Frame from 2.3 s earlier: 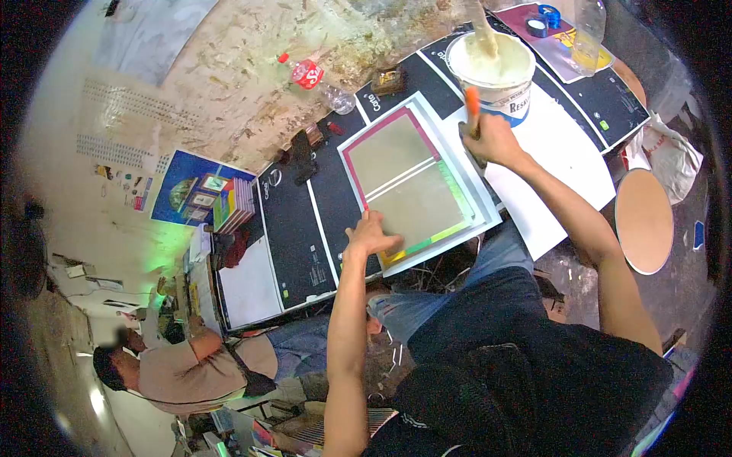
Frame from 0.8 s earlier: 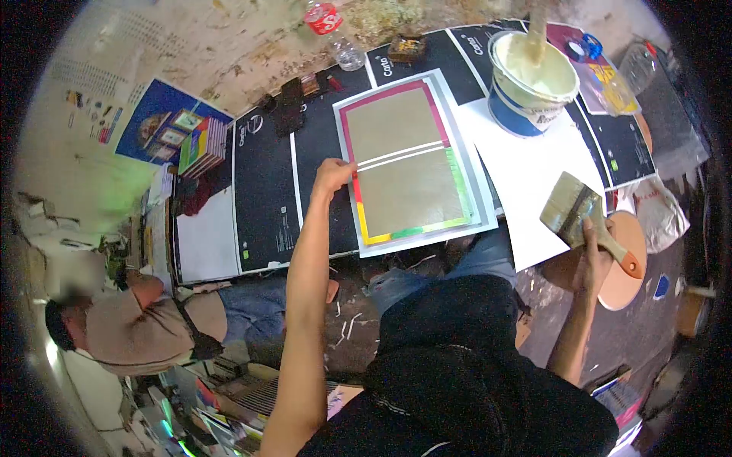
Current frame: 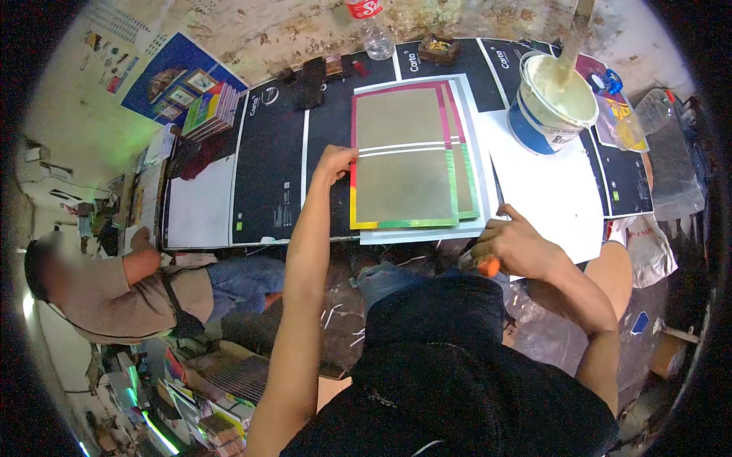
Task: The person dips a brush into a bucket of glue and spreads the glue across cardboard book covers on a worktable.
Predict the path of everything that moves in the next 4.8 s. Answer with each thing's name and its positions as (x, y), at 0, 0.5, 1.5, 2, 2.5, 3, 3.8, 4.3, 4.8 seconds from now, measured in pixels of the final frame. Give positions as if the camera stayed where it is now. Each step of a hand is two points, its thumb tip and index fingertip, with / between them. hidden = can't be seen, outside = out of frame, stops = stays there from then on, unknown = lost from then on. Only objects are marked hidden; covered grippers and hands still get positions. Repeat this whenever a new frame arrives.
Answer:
wide glue brush with orange-tipped handle: (480, 254) (439, 182) (544, 195) (429, 17) (401, 14) (403, 18) (353, 41) (357, 41) (363, 35)
cardboard book cover with colorful edges: (403, 153) (398, 153) (273, 193) (144, 242) stops
left hand: (360, 154)/(357, 159) (358, 153)/(357, 159) (250, 167)/(246, 166) (337, 185)/(341, 191) (343, 184)/(345, 192) stops
right hand: (492, 255)/(480, 251) (433, 181)/(444, 177) (556, 190)/(552, 191) (455, 16)/(434, 21) (430, 18)/(414, 21) (425, 12)/(414, 11) (380, 28)/(369, 29) (384, 30)/(374, 30) (392, 29)/(380, 27)

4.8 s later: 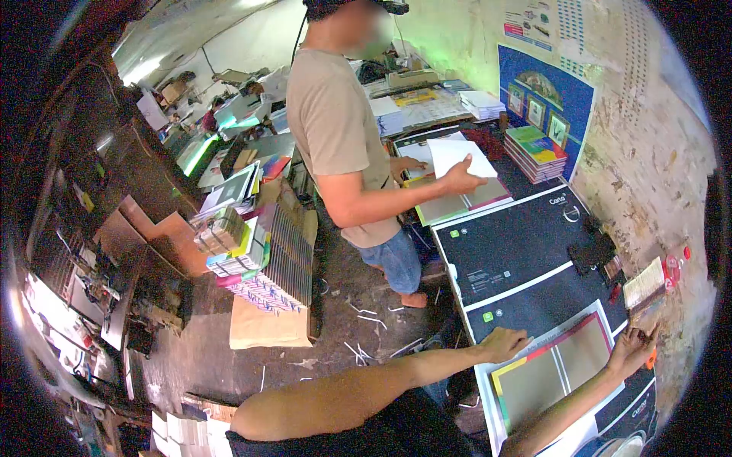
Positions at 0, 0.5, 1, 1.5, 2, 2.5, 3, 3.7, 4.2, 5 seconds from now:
wide glue brush with orange-tipped handle: (647, 306) (650, 309) (651, 314) (664, 327) (666, 331) (675, 329) (676, 330) hidden hidden hidden
left hand: (529, 341)/(519, 342) (529, 341)/(519, 343) (529, 340)/(519, 341) (528, 341)/(519, 341) (529, 341)/(519, 341) (528, 342)/(519, 343) (527, 342)/(517, 343) (528, 364)/(519, 360) (507, 389)/(506, 368) (495, 375)/(498, 369)
right hand: (654, 330)/(655, 317) (657, 331)/(657, 318) (654, 337)/(659, 317) (660, 351)/(658, 333) (663, 353)/(664, 336) (670, 359)/(671, 345) (669, 362)/(674, 343) unknown

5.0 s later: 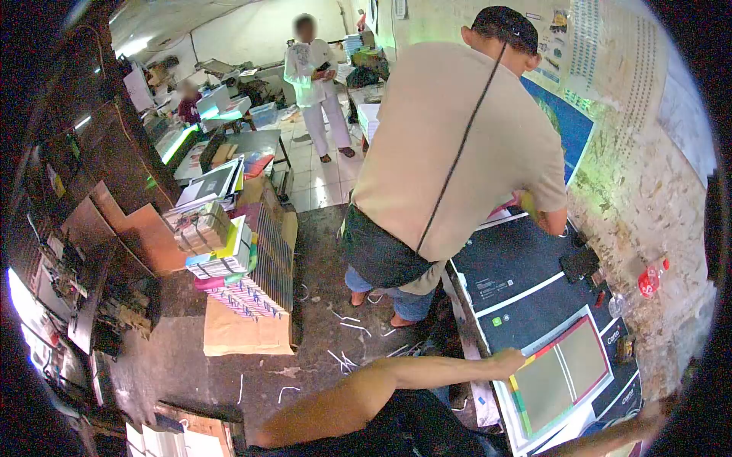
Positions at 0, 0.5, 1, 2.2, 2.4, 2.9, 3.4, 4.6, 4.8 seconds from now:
wide glue brush with orange-tipped handle: hidden (609, 332) (598, 344) hidden hidden outside stops
left hand: (509, 373)/(511, 367) (419, 248)/(404, 225) (384, 225)/(362, 211) (533, 318)/(534, 310) (535, 324)/(535, 316) (534, 326)/(534, 316) (528, 326)/(526, 316) stops

